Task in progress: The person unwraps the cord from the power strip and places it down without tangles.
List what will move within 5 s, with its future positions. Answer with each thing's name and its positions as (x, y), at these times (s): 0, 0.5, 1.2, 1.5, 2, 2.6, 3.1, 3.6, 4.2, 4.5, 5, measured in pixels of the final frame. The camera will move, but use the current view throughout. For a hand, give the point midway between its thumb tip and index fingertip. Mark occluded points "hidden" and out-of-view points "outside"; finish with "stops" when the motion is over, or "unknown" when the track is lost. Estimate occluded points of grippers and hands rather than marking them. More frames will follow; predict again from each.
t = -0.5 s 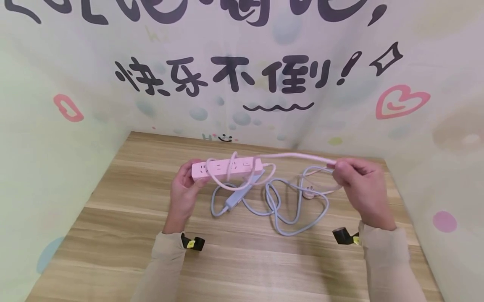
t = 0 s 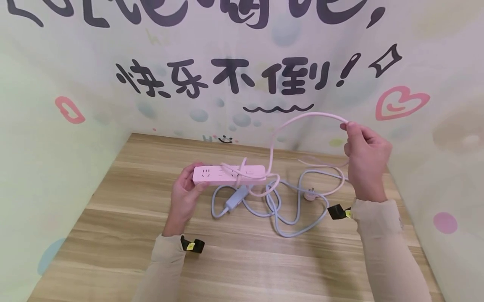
pink power strip with cord: (229, 174) (226, 177) (220, 172) (216, 172) (217, 172) (217, 172) (217, 172) (216, 167) (218, 165) (218, 166) (218, 173)
left hand: (205, 174) (202, 173) (196, 170) stops
right hand: (343, 125) (331, 140) (331, 177) (332, 184) (329, 183) (293, 175) (263, 185) (265, 196) (279, 211) (291, 190) (317, 140)

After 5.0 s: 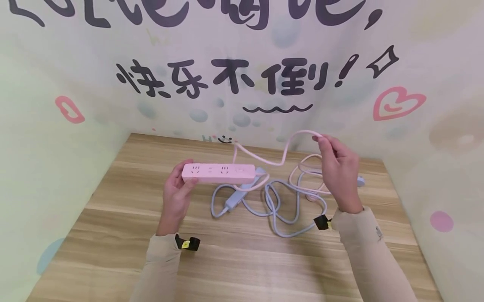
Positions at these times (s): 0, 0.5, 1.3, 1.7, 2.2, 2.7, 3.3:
pink power strip with cord: (219, 173) (209, 171) (194, 163) (192, 166) (195, 173) (198, 176) (207, 177)
left hand: (195, 169) (186, 167) (174, 169) (177, 177) (184, 186) (190, 188) (195, 189)
right hand: (316, 139) (321, 154) (318, 190) (313, 193) (311, 194) (307, 199) (300, 200)

